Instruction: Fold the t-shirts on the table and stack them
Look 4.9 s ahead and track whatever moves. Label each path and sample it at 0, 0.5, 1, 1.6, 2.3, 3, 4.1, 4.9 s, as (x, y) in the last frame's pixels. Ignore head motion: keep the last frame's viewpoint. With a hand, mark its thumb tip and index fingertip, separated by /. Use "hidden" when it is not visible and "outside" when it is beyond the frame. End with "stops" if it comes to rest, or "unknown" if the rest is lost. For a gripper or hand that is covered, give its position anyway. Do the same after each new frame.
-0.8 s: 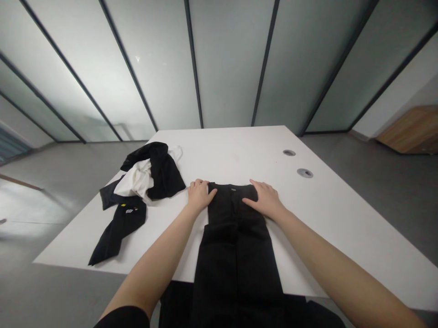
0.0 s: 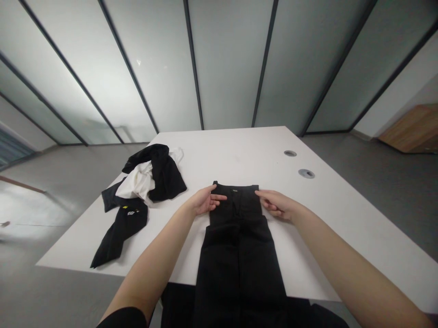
black t-shirt: (239, 251) (237, 243) (236, 240) (236, 241) (236, 241) (238, 246) (236, 239) (234, 234)
left hand: (216, 185)/(223, 195) (219, 181)/(222, 181) (212, 177)/(217, 181) (213, 183)/(206, 183) (214, 190)/(211, 183) (215, 206)/(215, 206) (219, 194)/(220, 189) (219, 192)/(216, 170)
right hand: (253, 192)/(259, 199) (256, 183)/(249, 183) (260, 180)/(248, 186) (255, 184)/(258, 190) (257, 197)/(253, 181) (261, 210)/(251, 205) (254, 188)/(253, 190) (255, 197)/(249, 174)

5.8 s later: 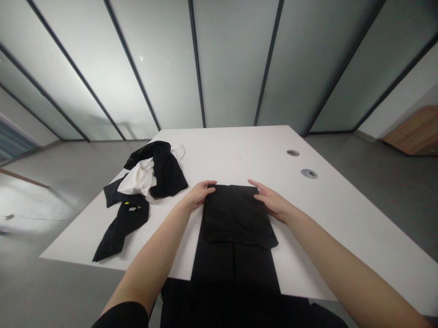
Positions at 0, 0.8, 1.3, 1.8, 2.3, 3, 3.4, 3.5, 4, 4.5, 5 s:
black t-shirt: (236, 237) (232, 232) (234, 224) (232, 226) (233, 211) (234, 194) (234, 194) (234, 194) (235, 196) (235, 198) (234, 200)
left hand: (218, 189)/(218, 182) (217, 192)/(217, 184) (215, 192)/(216, 186) (217, 207)/(220, 201) (220, 202)/(220, 199) (217, 185)/(217, 185) (216, 188)/(215, 187) (215, 190)/(214, 185) (219, 191)/(219, 182) (219, 190)/(217, 183) (216, 205)/(220, 199)
right hand: (251, 198)/(247, 181) (253, 204)/(244, 192) (253, 194)/(247, 185) (253, 204)/(245, 198) (252, 199)/(247, 197) (254, 186)/(252, 184) (253, 187)/(253, 187) (254, 186)/(257, 189) (256, 195)/(254, 179) (253, 193)/(250, 182) (255, 207)/(244, 196)

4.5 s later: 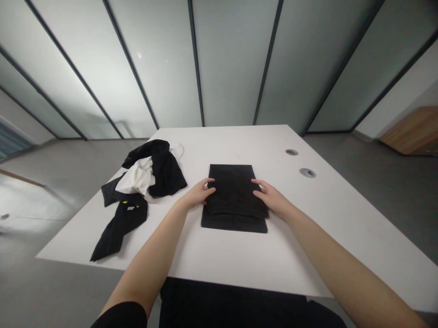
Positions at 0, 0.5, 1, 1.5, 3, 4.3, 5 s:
black t-shirt: (234, 197) (233, 199) (233, 189) (233, 189) (234, 181) (234, 175) (234, 194)
left hand: (218, 190)/(217, 182) (215, 204)/(219, 198) (219, 194)/(218, 189) (218, 202)/(217, 195) (228, 208)/(223, 201) (222, 197)/(218, 198) (235, 198)/(230, 203)
right hand: (252, 192)/(249, 181) (254, 206)/(243, 195) (249, 195)/(245, 187) (248, 201)/(244, 193) (238, 205)/(236, 202) (247, 197)/(247, 196) (239, 203)/(242, 210)

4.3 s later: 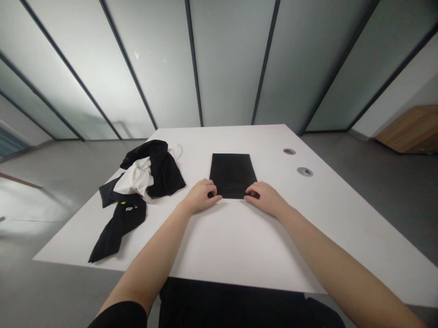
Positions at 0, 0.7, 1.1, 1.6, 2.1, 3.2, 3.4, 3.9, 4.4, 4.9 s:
black t-shirt: (232, 175) (232, 193) (231, 193) (232, 194) (232, 194) (232, 194) (232, 194) (232, 194) (232, 194) (236, 223)
left hand: (220, 196)/(216, 197) (233, 197)/(229, 202) (232, 199)/(232, 197) (232, 198)/(227, 185) (219, 188)/(212, 178) (229, 195)/(222, 183) (223, 190)/(216, 181) (216, 188)/(205, 180) (227, 194)/(226, 183) (230, 199)/(228, 200)
right hand: (245, 197)/(246, 196) (237, 202)/(240, 209) (234, 204)/(237, 206) (236, 200)/(234, 189) (246, 191)/(247, 178) (235, 198)/(234, 187) (239, 195)/(239, 184) (248, 191)/(252, 181) (241, 196)/(236, 186) (236, 202)/(238, 204)

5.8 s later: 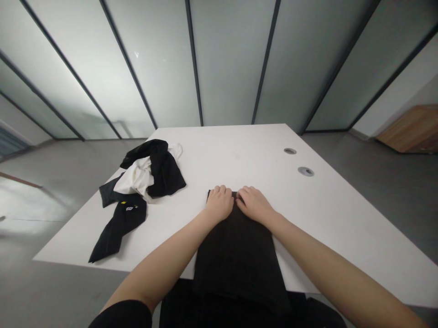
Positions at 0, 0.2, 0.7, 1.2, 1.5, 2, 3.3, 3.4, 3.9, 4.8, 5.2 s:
black t-shirt: (237, 244) (237, 242) (237, 242) (237, 242) (237, 242) (237, 242) (237, 237) (237, 237) (237, 231) (235, 230) (234, 222)
left hand: (231, 198)/(229, 197) (231, 197)/(228, 189) (209, 186)/(205, 178) (211, 180)/(224, 181) (211, 180)/(216, 176) (228, 191)/(227, 179) (212, 187)/(210, 186) (213, 188)/(210, 188) (213, 181)/(206, 181) (215, 183)/(209, 189) (214, 180)/(213, 182)
right hand: (237, 199)/(238, 200) (238, 198)/(236, 190) (259, 185)/(256, 181) (252, 181)/(238, 185) (246, 184)/(238, 179) (237, 197)/(229, 188) (250, 191)/(254, 188) (251, 191)/(254, 190) (254, 184)/(259, 182) (251, 188)/(252, 191) (252, 188)/(251, 185)

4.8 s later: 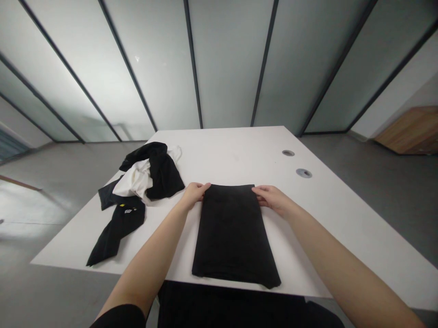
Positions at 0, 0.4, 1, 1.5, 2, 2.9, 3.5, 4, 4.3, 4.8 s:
black t-shirt: (233, 232) (232, 224) (232, 220) (234, 217) (233, 211) (225, 196) (219, 205) (226, 199) (274, 173) (296, 168)
left hand: (213, 185)/(208, 191) (213, 182)/(212, 184) (213, 182)/(210, 178) (217, 188)/(210, 174) (218, 193)/(219, 190) (226, 197)/(220, 202) (226, 199)/(223, 186) (238, 208)/(238, 193) (226, 202)/(226, 190) (226, 203)/(225, 193)
right hand: (249, 191)/(251, 193) (250, 190)/(249, 187) (250, 188)/(249, 180) (251, 187)/(256, 177) (252, 195)/(248, 189) (256, 186)/(256, 178) (246, 199)/(239, 191) (247, 194)/(244, 179) (289, 177)/(299, 168) (281, 180)/(287, 170)

